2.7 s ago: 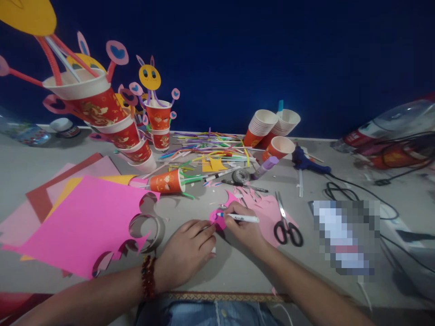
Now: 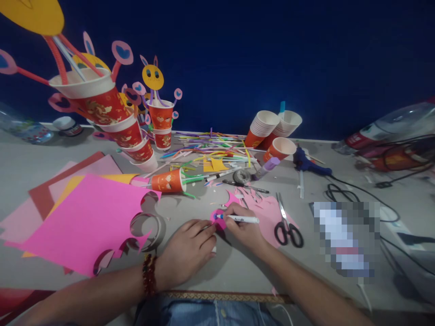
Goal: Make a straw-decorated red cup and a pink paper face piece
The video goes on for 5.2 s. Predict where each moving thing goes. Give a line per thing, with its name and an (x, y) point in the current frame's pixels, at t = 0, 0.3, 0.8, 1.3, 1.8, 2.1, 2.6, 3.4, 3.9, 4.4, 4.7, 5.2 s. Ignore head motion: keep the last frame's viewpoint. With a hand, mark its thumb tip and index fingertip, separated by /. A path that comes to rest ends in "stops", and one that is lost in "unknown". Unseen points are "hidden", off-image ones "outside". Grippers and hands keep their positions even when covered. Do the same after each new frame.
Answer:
white marker with blue tip: (239, 218) (239, 217) (239, 218) (239, 218) (246, 217) (248, 215) (249, 219) stops

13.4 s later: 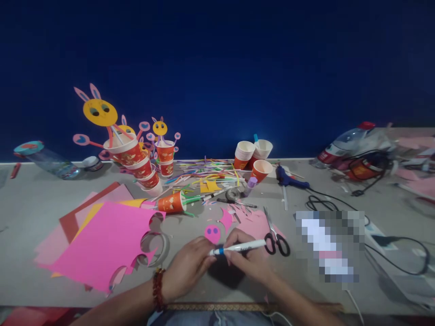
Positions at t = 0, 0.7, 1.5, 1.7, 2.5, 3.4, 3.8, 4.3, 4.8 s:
white marker with blue tip: (240, 247) (241, 260) (235, 263) (235, 263) (220, 211) (215, 208) stops
thin black pen: (246, 205) (246, 205) (246, 205) (246, 205) (242, 204) (246, 228) (244, 254) (239, 232) (233, 233)
left hand: (216, 258)/(217, 258) (218, 272)/(217, 275) (216, 273)/(210, 267) (215, 269)/(208, 266) (204, 212)/(203, 212) (217, 225)/(215, 223) (213, 256)/(206, 259) (206, 257)/(207, 255) (207, 257)/(207, 254)
right hand: (223, 251)/(226, 254) (229, 248)/(226, 259) (222, 253)/(225, 263) (221, 256)/(223, 262) (251, 206)/(249, 209) (239, 227)/(242, 228) (233, 237)/(240, 251) (219, 230)/(221, 229) (216, 229)/(216, 233)

